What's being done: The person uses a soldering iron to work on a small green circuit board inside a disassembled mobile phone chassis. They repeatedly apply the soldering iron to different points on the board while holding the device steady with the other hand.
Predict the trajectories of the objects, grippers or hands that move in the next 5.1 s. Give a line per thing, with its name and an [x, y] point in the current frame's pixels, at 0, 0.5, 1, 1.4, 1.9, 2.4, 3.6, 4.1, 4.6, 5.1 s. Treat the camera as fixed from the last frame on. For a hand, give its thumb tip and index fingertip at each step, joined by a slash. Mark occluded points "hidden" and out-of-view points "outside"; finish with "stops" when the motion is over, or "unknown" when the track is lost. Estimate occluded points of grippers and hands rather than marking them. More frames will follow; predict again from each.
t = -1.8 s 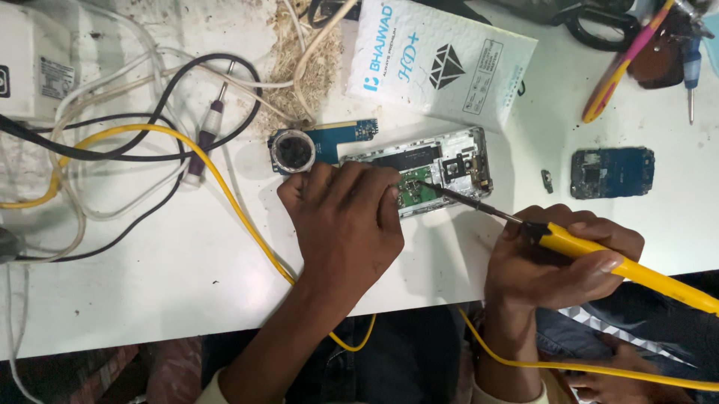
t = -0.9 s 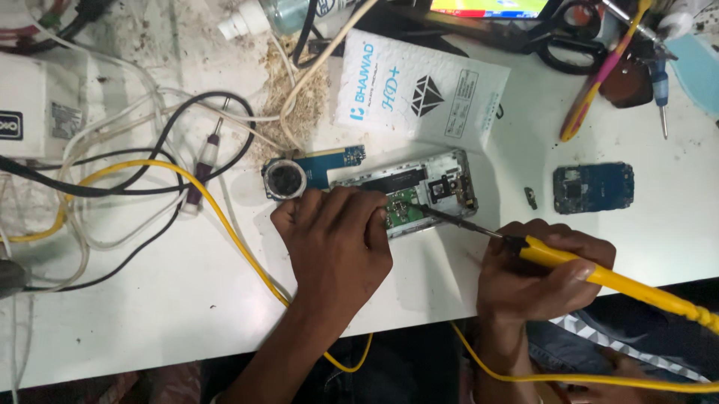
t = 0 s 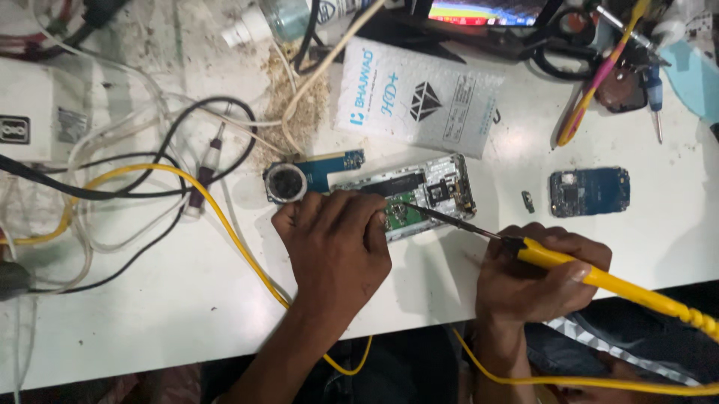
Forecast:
left hand: [379, 215]/[381, 204] [378, 214]/[380, 205] [379, 215]/[380, 205] [378, 215]/[380, 203] [378, 214]/[380, 204] [373, 218]/[381, 205] stops

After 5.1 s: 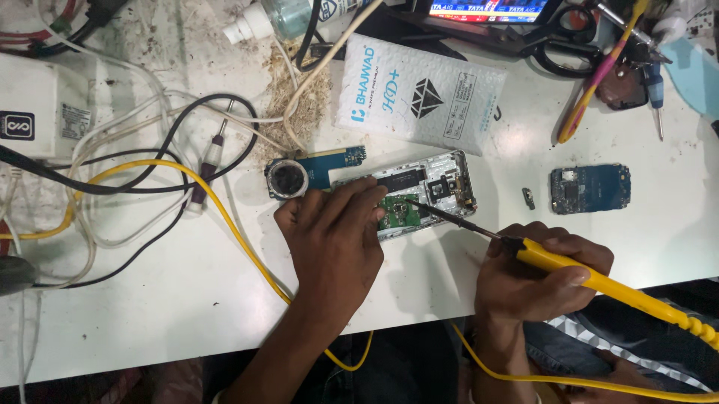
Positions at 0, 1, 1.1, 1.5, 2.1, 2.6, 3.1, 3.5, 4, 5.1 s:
left hand: [371, 220]/[380, 192] [305, 217]/[262, 180] [301, 214]/[239, 164] [338, 227]/[253, 154] [376, 268]/[372, 231] stops
right hand: [587, 263]/[554, 238] [586, 265]/[551, 238] [581, 262]/[549, 235] [583, 263]/[548, 238] [583, 260]/[545, 235] [576, 255]/[544, 231] [579, 257]/[544, 232] [579, 252]/[543, 228] [580, 253]/[544, 226] [572, 254]/[542, 227]

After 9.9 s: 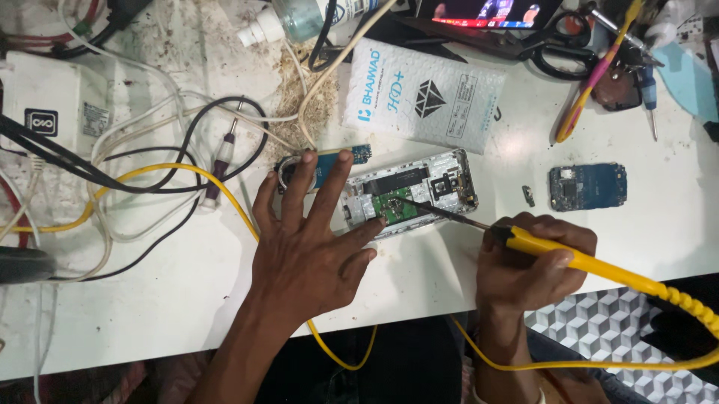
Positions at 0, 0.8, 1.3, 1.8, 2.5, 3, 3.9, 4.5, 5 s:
yellow soldering iron: [550, 250] [571, 256] [562, 260] [556, 249] [553, 250] [552, 250] [551, 248] [551, 247] [572, 258]
small round white jar of solder paste: [289, 173] [289, 173] [289, 173] [289, 173] [300, 196] [307, 216] [325, 225] [332, 215] [367, 196]
left hand: [373, 255]/[377, 231] [361, 238]/[369, 194] [340, 215]/[329, 183] [311, 213]/[262, 156] [309, 210]/[274, 159] [339, 213]/[298, 186] [347, 225]/[312, 184] [331, 216]/[308, 193] [341, 208]/[346, 174]
right hand: [576, 253]/[543, 229] [599, 256]/[560, 234] [589, 253]/[545, 239] [541, 225]/[575, 248] [583, 246]/[541, 226] [578, 245]/[541, 227] [578, 246]/[539, 227] [574, 247]/[543, 226] [611, 263]/[561, 238]

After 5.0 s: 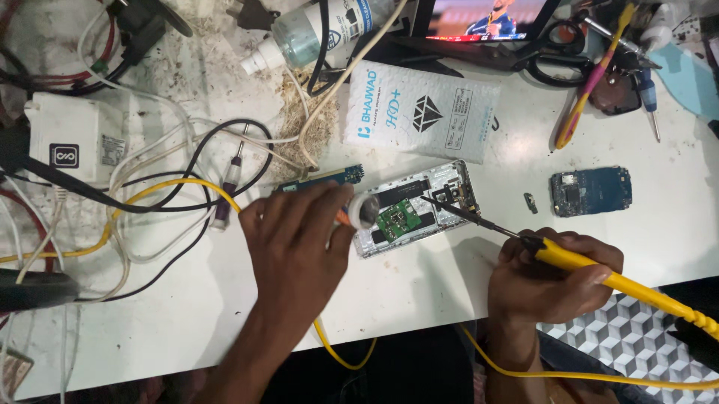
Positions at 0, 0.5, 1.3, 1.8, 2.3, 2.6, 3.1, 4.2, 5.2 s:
yellow soldering iron: [575, 264] [565, 303] [467, 305] [469, 297] [498, 280] [498, 284] [509, 274] [564, 275] [553, 271]
small round white jar of solder paste: [358, 211] [363, 220] [363, 221] [364, 221] [362, 223] [362, 222] [366, 216] [335, 207] [331, 201]
left hand: [342, 223]/[344, 190] [354, 227]/[356, 192] [347, 233]/[360, 193] [348, 233]/[362, 193] [353, 234]/[363, 193] [354, 232]/[362, 191] [355, 233]/[356, 191] [340, 223]/[331, 182] [337, 218]/[326, 177]
right hand: [614, 267]/[564, 244] [607, 319]/[565, 283] [463, 322]/[470, 278] [469, 302]/[473, 268] [503, 282]/[488, 253] [505, 280]/[487, 255] [533, 271]/[494, 251] [593, 276]/[551, 263] [581, 272]/[541, 260]

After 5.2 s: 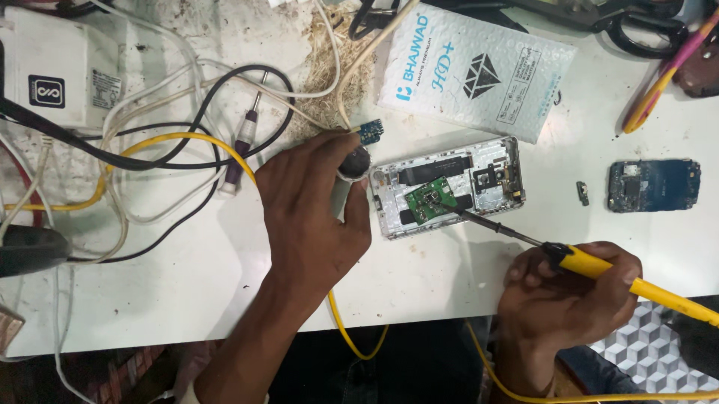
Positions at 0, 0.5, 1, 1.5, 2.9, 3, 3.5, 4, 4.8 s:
left hand: [358, 184]/[352, 135] [350, 206]/[371, 191] [390, 210]/[401, 205] [392, 210]/[403, 209] [398, 211]/[404, 190] [399, 212]/[403, 190] [408, 215]/[406, 191] [408, 216]/[408, 191] [424, 221]/[408, 192]

